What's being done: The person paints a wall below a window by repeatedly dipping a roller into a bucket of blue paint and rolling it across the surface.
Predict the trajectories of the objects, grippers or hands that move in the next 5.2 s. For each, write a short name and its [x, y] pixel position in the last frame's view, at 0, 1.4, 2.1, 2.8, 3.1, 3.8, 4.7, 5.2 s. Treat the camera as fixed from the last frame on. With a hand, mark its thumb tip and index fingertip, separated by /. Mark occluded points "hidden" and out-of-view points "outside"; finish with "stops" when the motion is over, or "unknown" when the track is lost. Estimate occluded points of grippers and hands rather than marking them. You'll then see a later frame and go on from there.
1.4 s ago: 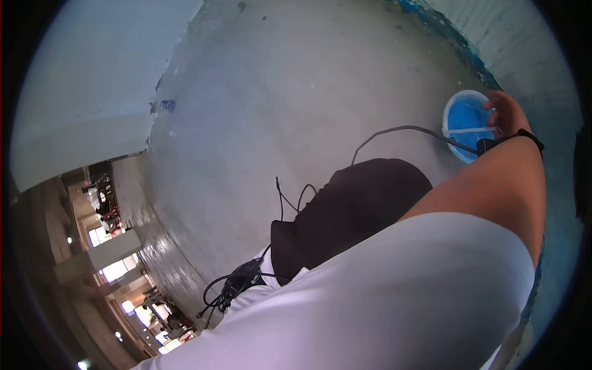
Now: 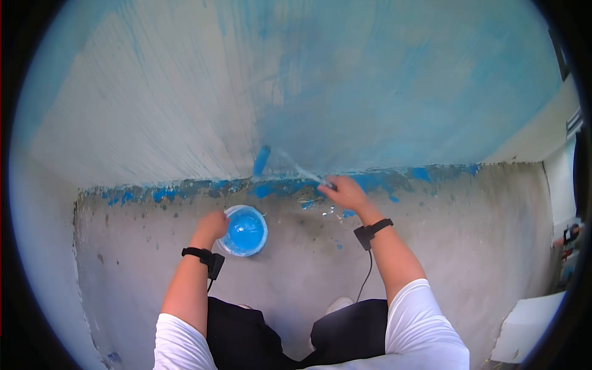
small blue paint roller: [289, 162] [318, 113] [311, 137] [380, 171] [397, 153] [387, 163] [386, 182] [407, 265]
left hand: [227, 221]/[224, 222] [228, 218]/[227, 225] [228, 215]/[227, 224] [229, 213]/[229, 222] [227, 213]/[227, 222] [226, 213]/[226, 222] [232, 217]/[233, 227] [231, 227]/[230, 236]
right hand: [320, 192]/[328, 192] [328, 159]/[335, 153] [335, 175]/[342, 173] [383, 198]/[387, 201] [390, 182]/[384, 192] [384, 190]/[383, 195] [394, 207]/[400, 211] [417, 285]/[423, 289]

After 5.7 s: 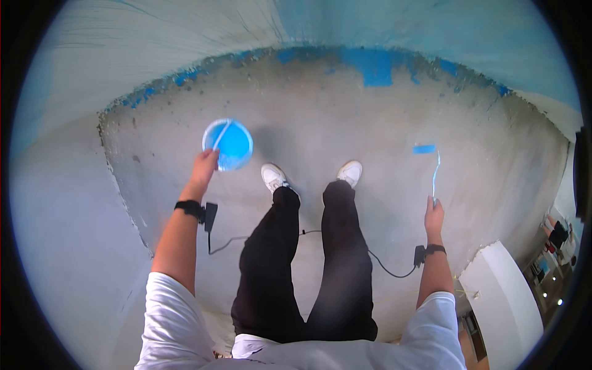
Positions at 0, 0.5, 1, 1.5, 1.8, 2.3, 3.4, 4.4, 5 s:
white bucket of blue paint: [228, 144] [152, 258] [130, 285] [144, 295] [124, 297] [44, 251] hidden hidden hidden
small blue paint roller: [437, 166] [470, 213] [512, 265] [523, 260] [521, 202] hidden hidden hidden hidden
left hand: [218, 151]/[219, 159] [143, 264]/[149, 273] [123, 281]/[132, 285] [129, 287]/[136, 289] [107, 292]/[114, 289] [35, 252]/[44, 247] unknown
right hand: [430, 197]/[431, 204] [459, 259]/[459, 262] [476, 308]/[472, 303] [485, 301]/[472, 305] [494, 255]/[480, 265] [534, 309]/[533, 277] unknown

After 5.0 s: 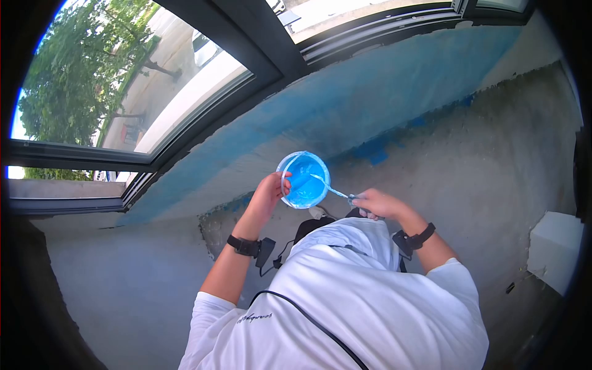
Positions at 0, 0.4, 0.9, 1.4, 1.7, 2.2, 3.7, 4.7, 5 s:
white bucket of blue paint: [303, 179] [295, 179] [281, 186] [268, 191] [267, 201] [255, 231] [284, 219] stops
small blue paint roller: [327, 186] [323, 184] [312, 186] [304, 176] [288, 148] [290, 148] [301, 141] [322, 136] [320, 123]
left hand: [278, 175]/[291, 176] [275, 176]/[286, 178] [266, 177]/[277, 179] [260, 183]/[270, 186] [262, 195]/[270, 198] [253, 227]/[258, 232] [281, 221]/[285, 224] [279, 214]/[283, 218] [281, 214]/[285, 219]
right hand: [354, 201]/[358, 211] [350, 206]/[358, 211] [343, 207]/[349, 206] [332, 205]/[334, 207] [308, 177]/[307, 175] [301, 155]/[301, 157] [312, 160]/[313, 161] [334, 147]/[335, 148] [337, 145]/[338, 147]

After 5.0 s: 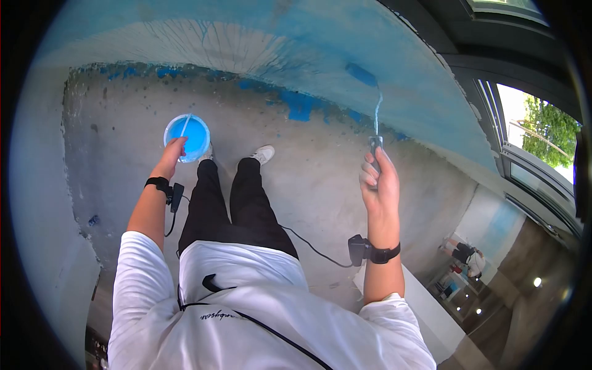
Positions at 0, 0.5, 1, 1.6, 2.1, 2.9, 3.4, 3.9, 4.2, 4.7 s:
white bucket of blue paint: [187, 138] [185, 142] [173, 141] [168, 141] [186, 150] [158, 161] [162, 158] [157, 179] [146, 190] [140, 182]
small blue paint roller: [378, 101] [355, 101] [337, 97] [402, 119] [394, 122] [420, 129] [455, 154] [424, 136] [405, 133] [369, 121]
left hand: [185, 136]/[186, 143] [177, 142]/[180, 148] [165, 141]/[168, 146] [157, 135]/[156, 138] [148, 140]/[150, 151] [113, 151]/[118, 164] [109, 155]/[118, 170] [107, 174]/[116, 184] [101, 187]/[109, 197] [101, 170]/[110, 173]
right hand: [377, 146]/[374, 148] [358, 132]/[355, 133] [338, 118]/[338, 120] [389, 148]/[386, 150] [379, 146]/[377, 149] [399, 164]/[395, 161] [435, 183]/[433, 176] [405, 161]/[402, 158] [385, 164]/[383, 160] [360, 168]/[358, 164]

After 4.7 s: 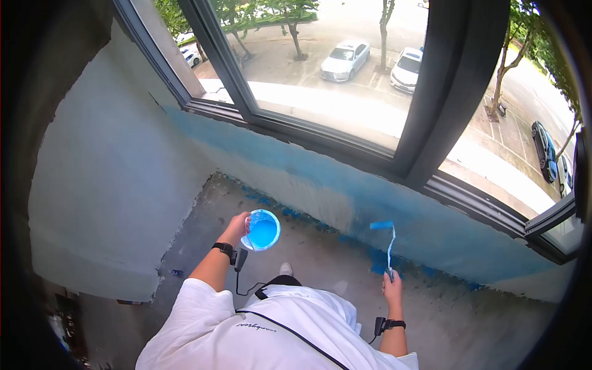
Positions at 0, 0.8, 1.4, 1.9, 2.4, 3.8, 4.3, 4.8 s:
white bucket of blue paint: [261, 230] [245, 198] [256, 198] [278, 202] [289, 204] [293, 213] [276, 213] [268, 212]
small blue paint roller: [391, 241] [276, 209] [268, 209] [288, 209] [305, 219] [304, 230] [293, 228] [310, 216]
left hand: [249, 213]/[251, 218] [253, 189]/[254, 196] [260, 185]/[259, 194] [274, 195]/[274, 202] [283, 198]/[286, 204] [286, 201]/[288, 206] [274, 205]/[275, 209] [277, 209]/[278, 212]
right hand: [385, 274]/[385, 273] [282, 243]/[290, 242] [276, 224]/[281, 231] [296, 227]/[301, 228] [326, 247]/[328, 241] [312, 253]/[310, 259] [298, 257]/[299, 263] [306, 244]/[305, 247]

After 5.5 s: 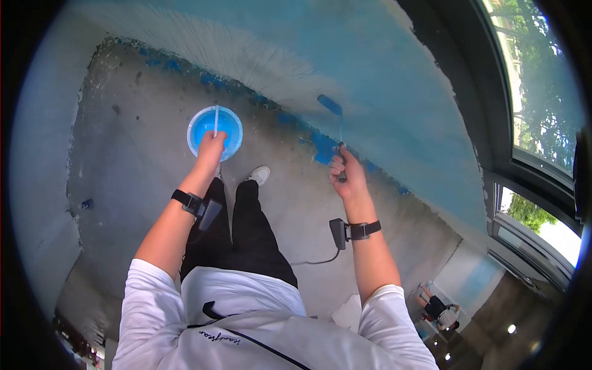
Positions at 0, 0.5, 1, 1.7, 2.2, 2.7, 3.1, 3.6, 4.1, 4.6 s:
white bucket of blue paint: [215, 133] [220, 128] [205, 138] [198, 137] [209, 142] [222, 148] [238, 147] [244, 155] [241, 156] [228, 147]
small blue paint roller: [340, 125] [369, 137] [374, 137] [355, 133] [345, 131] [370, 148] [349, 138] [351, 139] [366, 149] [372, 137]
left hand: [223, 134]/[222, 138] [218, 133]/[220, 138] [207, 142]/[207, 148] [196, 144]/[196, 149] [201, 148]/[200, 154] [212, 150]/[212, 155] [225, 152]/[225, 156] [233, 160]/[231, 165] [232, 162]/[229, 166] [222, 155]/[222, 159]
right hand: [345, 149]/[339, 151] [374, 174]/[365, 172] [384, 180]/[373, 177] [353, 163]/[346, 164] [335, 149]/[331, 152] [351, 176]/[345, 177] [337, 153]/[333, 158] [333, 156]/[329, 159] [353, 177]/[348, 178] [368, 184]/[357, 184]

